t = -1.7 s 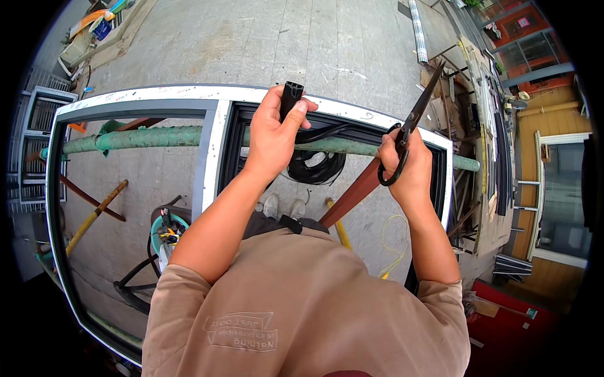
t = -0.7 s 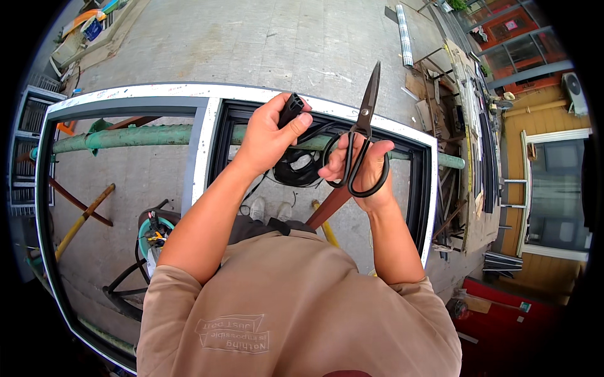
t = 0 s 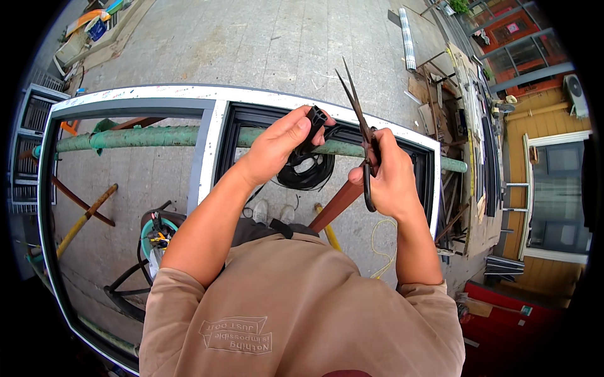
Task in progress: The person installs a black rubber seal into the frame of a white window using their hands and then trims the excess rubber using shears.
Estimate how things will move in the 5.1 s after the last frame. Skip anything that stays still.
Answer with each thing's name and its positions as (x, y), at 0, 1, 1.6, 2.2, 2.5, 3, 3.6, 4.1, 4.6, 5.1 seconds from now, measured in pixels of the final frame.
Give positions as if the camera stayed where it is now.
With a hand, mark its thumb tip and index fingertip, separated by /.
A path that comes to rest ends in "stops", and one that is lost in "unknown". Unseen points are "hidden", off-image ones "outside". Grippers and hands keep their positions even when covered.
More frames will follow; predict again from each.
large black-handled shears: (366, 134) (355, 148) (352, 148) (383, 118) (386, 132) (378, 152) (370, 169) (364, 170) (360, 170) (357, 170)
black rubber seal strip: (310, 130) (311, 130) (310, 135) (302, 119) (318, 128) (321, 138) (322, 167) (314, 170) (314, 166) (310, 165)
left hand: (313, 122)/(328, 122) (318, 132)/(324, 133) (319, 132)/(318, 143) (317, 120)/(317, 107) (331, 138)/(329, 115) (330, 151)/(331, 130) (328, 183)/(332, 159) (317, 185)/(331, 167) (326, 188)/(327, 169) (316, 185)/(330, 169)
right hand: (344, 171)/(370, 146) (345, 188)/(385, 162) (354, 181)/(382, 163) (368, 151)/(400, 138) (374, 164)/(404, 140) (378, 184)/(400, 147) (377, 197)/(398, 160) (372, 193)/(393, 160) (368, 190)/(390, 164) (362, 190)/(384, 161)

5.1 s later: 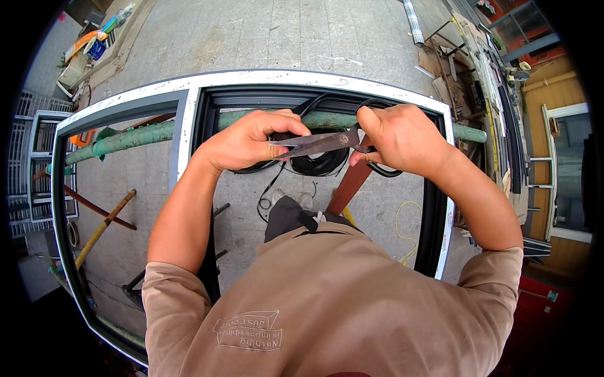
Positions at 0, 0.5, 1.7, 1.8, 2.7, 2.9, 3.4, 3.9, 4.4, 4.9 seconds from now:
large black-handled shears: (344, 139) (344, 145) (362, 125) (364, 126) (351, 152) (350, 152) (348, 152) (360, 122) (364, 126) (344, 121)
black rubber seal strip: (283, 139) (284, 140) (294, 132) (293, 132) (290, 154) (290, 155) (287, 154) (292, 146) (280, 101) (291, 97)
left hand: (292, 160)/(309, 140) (298, 161)/(306, 144) (301, 150)/(308, 131) (300, 149)/(307, 128) (292, 182)/(304, 156) (291, 183)/(305, 157) (289, 186)/(300, 159) (297, 169)/(302, 150) (295, 113)/(294, 108) (291, 102)/(307, 98)
right hand: (354, 162)/(374, 125) (354, 177)/(378, 134) (358, 164)/(390, 129) (360, 166)/(390, 130) (363, 179)/(382, 137) (362, 177)/(381, 136) (360, 169)/(380, 140) (359, 158)/(389, 127) (345, 159)/(379, 143) (323, 159)/(367, 147)

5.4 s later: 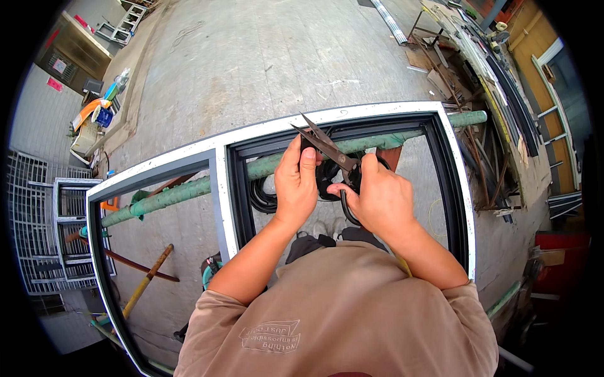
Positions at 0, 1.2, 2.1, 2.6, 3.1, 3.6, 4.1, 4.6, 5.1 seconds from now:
large black-handled shears: (343, 161) (355, 164) (368, 162) (354, 110) (336, 87) (346, 72) stops
black rubber seal strip: (310, 143) (324, 152) (287, 140) (279, 159) (276, 162) (289, 173) (294, 163) stops
left hand: (309, 148)/(313, 136) (325, 155)/(326, 140) (286, 144)/(288, 131) (244, 147)/(250, 136) (240, 158)/(243, 150) (251, 166)/(260, 166) (249, 153)/(260, 154) (250, 146)/(260, 150) (248, 148)/(256, 149)
right hand: (332, 191)/(368, 175) (339, 188)/(370, 183) (350, 186)/(375, 182) (339, 134)/(364, 131) (324, 107)/(346, 101) (331, 87)/(348, 85) stops

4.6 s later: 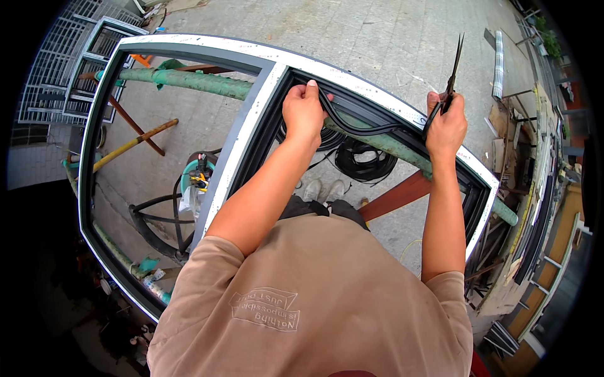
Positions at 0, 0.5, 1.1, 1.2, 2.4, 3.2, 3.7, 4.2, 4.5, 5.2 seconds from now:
black rubber seal strip: (347, 127) (345, 126) (347, 129) (346, 130) (349, 128) (351, 125) (345, 125) (342, 125) (340, 121) (356, 117)
left hand: (312, 81)/(318, 91) (309, 81)/(315, 87) (312, 86)/(310, 86) (313, 87)/(312, 86) (314, 84)/(322, 86) (314, 80)/(309, 83) (306, 79)/(313, 83) (295, 76)/(307, 82) (298, 74)/(307, 79) (326, 76)/(323, 80)
right hand: (427, 91)/(444, 101) (427, 92)/(444, 101) (426, 93)/(443, 103) (426, 93)/(443, 103) (432, 93)/(444, 103) (430, 93)/(443, 101) (428, 93)/(442, 101) (433, 88)/(440, 98) (437, 82)/(440, 99) (436, 79)/(447, 98)

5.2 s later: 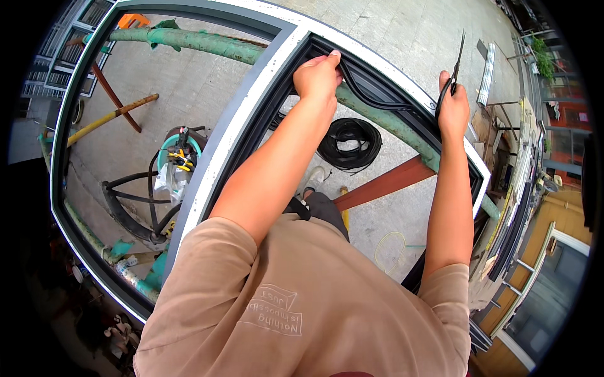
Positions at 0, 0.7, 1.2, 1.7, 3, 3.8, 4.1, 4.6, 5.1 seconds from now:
large black-handled shears: (453, 79) (442, 99) (442, 101) (442, 104) (450, 73) (161, 57) (422, 126) (490, 174) (483, 179)
black rubber seal strip: (362, 97) (383, 103) (385, 104) (374, 101) (354, 99) (342, 97) (335, 96) (350, 100) (355, 102)
left hand: (338, 52)/(333, 57) (335, 49)/(339, 55) (335, 51)/(340, 56) (331, 51)/(336, 57) (339, 70)/(341, 78) (328, 70)/(330, 77) (321, 71)/(323, 79) (339, 74)/(336, 82) (345, 77)/(341, 86)
right hand: (443, 72)/(448, 93) (446, 70)/(454, 93) (447, 70)/(456, 96) (446, 70)/(454, 93) (430, 71)/(439, 92) (295, 186)/(306, 143) (323, 158)/(330, 125) (482, 187)/(493, 182) (483, 198)/(492, 190)

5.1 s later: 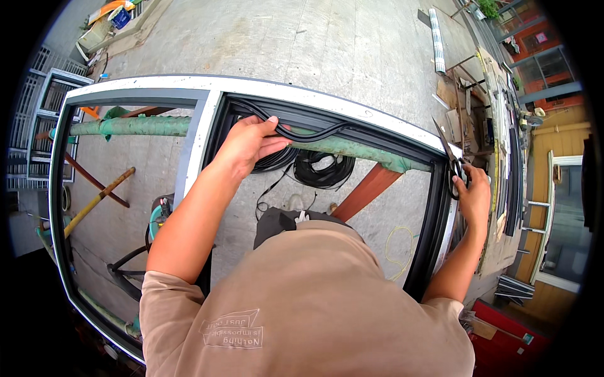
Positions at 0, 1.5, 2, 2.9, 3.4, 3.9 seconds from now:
black rubber seal strip: (294, 137) (265, 108) (266, 108) (267, 111) (260, 104) (259, 103)
left hand: (276, 117)/(277, 125) (251, 100)/(270, 108) (251, 100)/(266, 106) (266, 108)/(273, 113) (267, 114)/(270, 110) (265, 116)/(260, 106)
right hand: (461, 176)/(469, 165) (277, 108)/(295, 86) (276, 113)/(295, 88) (272, 108)/(296, 91) (264, 108)/(282, 89) (262, 107)/(280, 87)

